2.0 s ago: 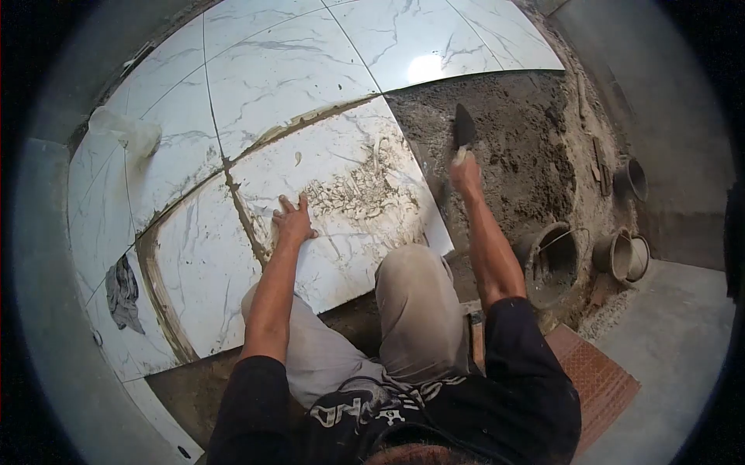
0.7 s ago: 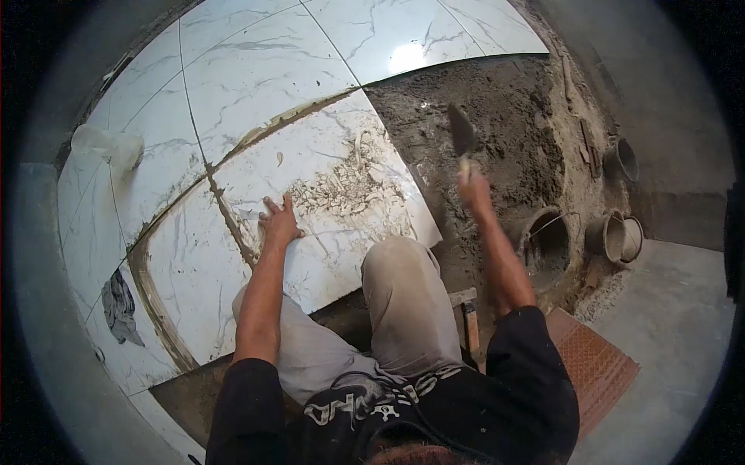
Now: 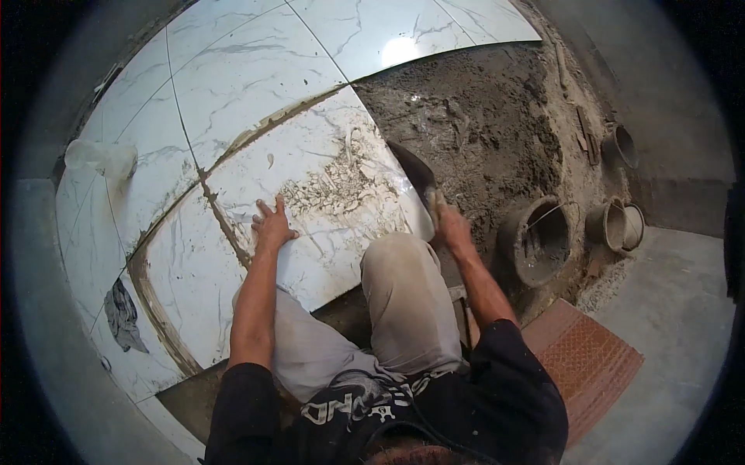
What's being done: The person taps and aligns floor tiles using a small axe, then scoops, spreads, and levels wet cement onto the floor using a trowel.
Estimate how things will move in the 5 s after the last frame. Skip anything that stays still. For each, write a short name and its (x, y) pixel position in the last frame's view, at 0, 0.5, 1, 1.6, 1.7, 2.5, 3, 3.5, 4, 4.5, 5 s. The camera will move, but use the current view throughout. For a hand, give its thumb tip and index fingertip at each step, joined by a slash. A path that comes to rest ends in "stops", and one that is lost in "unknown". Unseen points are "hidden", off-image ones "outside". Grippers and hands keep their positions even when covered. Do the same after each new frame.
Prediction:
steel trowel with wooden handle: (419, 177) (401, 127) (447, 158) (444, 205) (490, 183) (488, 185) (492, 175) (463, 255) (452, 259) (371, 306) (375, 317)
right hand: (437, 209)/(444, 194) (408, 159)/(417, 147) (449, 195)/(460, 184) (465, 242)/(472, 228) (484, 226)/(493, 213) (483, 220)/(494, 211) (472, 206)/(486, 206) (460, 281)/(469, 278) (444, 285)/(453, 283) (361, 335)/(375, 329) (371, 350)/(386, 342)

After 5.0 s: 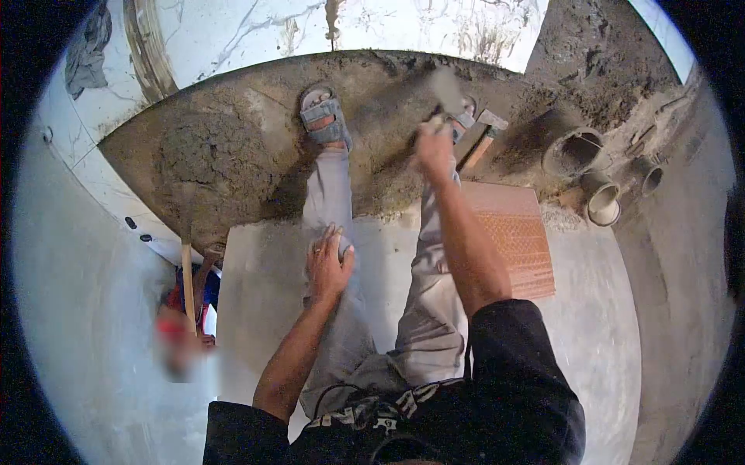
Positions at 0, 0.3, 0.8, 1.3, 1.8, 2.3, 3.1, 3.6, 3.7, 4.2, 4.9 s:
steel trowel with wooden handle: (446, 94) (459, 81) (321, 82) (406, 71) (416, 123) (366, 87) (508, 110) (431, 90) (458, 94) (510, 112) (611, 149)
left hand: (349, 247)/(337, 227) (345, 246)/(332, 227) (340, 246)/(328, 227) (339, 244)/(328, 226) (342, 243)/(331, 225) (342, 242)/(331, 225) (357, 240)/(345, 223) (358, 239)/(347, 221) (361, 238)/(349, 221) (362, 237)/(347, 220) (370, 236)/(359, 217)
right hand: (424, 120)/(436, 121) (422, 102)/(433, 99) (308, 120)/(328, 113) (431, 99)/(431, 85) (432, 149)/(440, 130) (389, 116)/(393, 105) (505, 136)/(512, 130) (450, 118)/(454, 110) (470, 123)/(475, 116) (509, 141)/(515, 138) (608, 164)/(614, 164)

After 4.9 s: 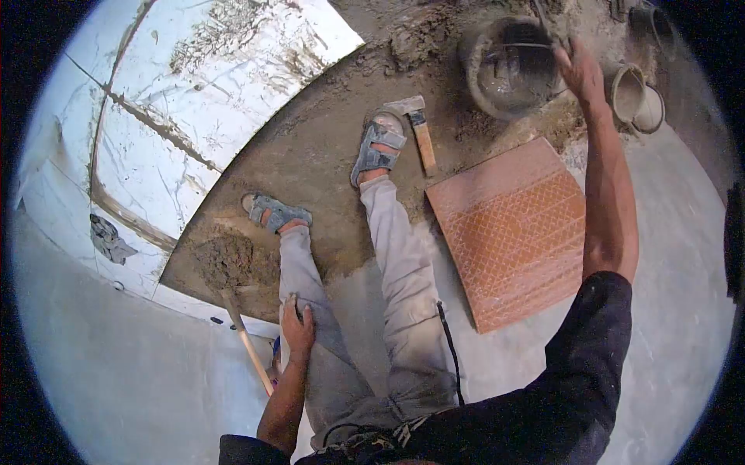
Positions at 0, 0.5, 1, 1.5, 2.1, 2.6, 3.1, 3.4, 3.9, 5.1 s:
steel trowel with wooden handle: (544, 19) (608, 87) (434, 92) (433, 58) (460, 64) outside outside outside outside outside
large cement-coated bucket with wire handle: (512, 67) (565, 97) (572, 90) stops
left hand: (307, 306)/(294, 293) (314, 303)/(298, 291) (322, 299)/(306, 285) (317, 299)/(301, 287) (306, 298)/(279, 278) (384, 237)/(363, 205) (493, 125)/(471, 112) (497, 135)/(478, 123) (497, 124)/(475, 115) (502, 123)/(480, 107)
right hand: (558, 44)/(570, 36) (611, 131)/(619, 122) (467, 122)/(478, 114) (469, 71)/(474, 64) (485, 102)/(494, 93) (442, 5)/(459, 1) outside outside outside outside

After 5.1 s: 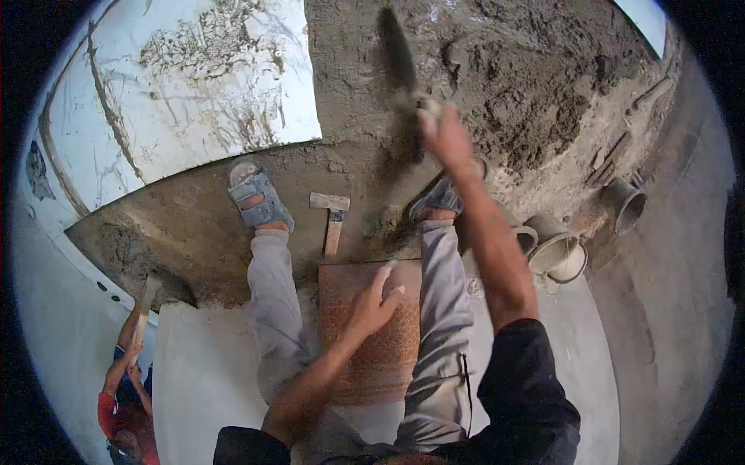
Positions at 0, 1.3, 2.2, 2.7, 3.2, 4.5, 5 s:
steel trowel with wooden handle: (400, 60) (576, 104) (539, 119) (374, 29) outside (538, 116) (379, 131)
left hand: (400, 288)/(390, 262) (406, 284)/(397, 257) (407, 285)/(397, 256) (407, 286)/(395, 262) (404, 282)/(392, 253) (416, 290)/(408, 261) (416, 286)/(406, 260)
right hand: (419, 113)/(438, 110) (546, 133)/(545, 140) (528, 159)/(528, 161) (366, 26)/(373, 39) outside (525, 153)/(528, 152) (416, 166)/(426, 158)

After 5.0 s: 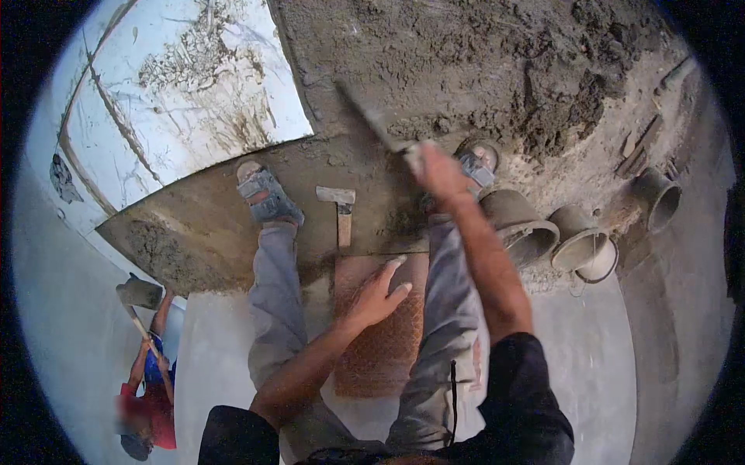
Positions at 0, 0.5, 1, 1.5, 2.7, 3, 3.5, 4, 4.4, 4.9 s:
steel trowel with wooden handle: (372, 122) (476, 165) (453, 138) (533, 93) (604, 105) (576, 101) (615, 103) (578, 103) (590, 130) (591, 152)
left hand: (408, 285)/(401, 256) (410, 286)/(402, 257) (411, 285)/(404, 257) (411, 281)/(405, 255) (415, 276)/(408, 253) (423, 276)/(413, 251) (415, 275)/(405, 251) (423, 275)/(414, 248) (416, 276)/(408, 247) (416, 275)/(407, 248)
right hand: (413, 156)/(425, 146) (484, 172)/(494, 159) (503, 159)/(508, 149) (545, 133)/(553, 133) (587, 132)/(585, 136) (575, 139)/(582, 140) (613, 125)/(611, 130) (566, 141)/(566, 141) (583, 161)/(582, 165) (591, 162)/(573, 154)

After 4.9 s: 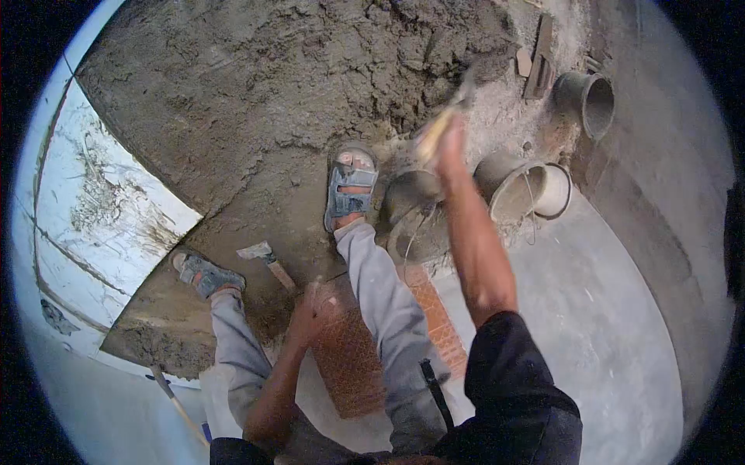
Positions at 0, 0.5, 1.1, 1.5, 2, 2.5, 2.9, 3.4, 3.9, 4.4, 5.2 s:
steel trowel with wooden handle: (460, 95) (407, 113) (444, 82) (486, 73) (381, 132) (393, 89) (387, 87) (479, 92) outside outside (460, 15)
left hand: (329, 299)/(316, 277) (326, 298)/(312, 276) (330, 294)/(314, 273) (330, 295)/(317, 273) (327, 296)/(313, 273) (328, 294)/(316, 272) (328, 295)/(316, 272) (331, 292)/(316, 270) (338, 279)/(319, 260) (339, 276)/(318, 256) (364, 302)/(345, 277)
right hand: (464, 106)/(441, 109) (400, 144)/(394, 153) (456, 123)/(466, 119) (476, 107)/(491, 111) (396, 180)/(408, 171) (409, 125)/(413, 127) (405, 121)/(402, 127) (470, 105)/(457, 114) outside (487, 19)/(494, 22) (465, 59)/(472, 56)

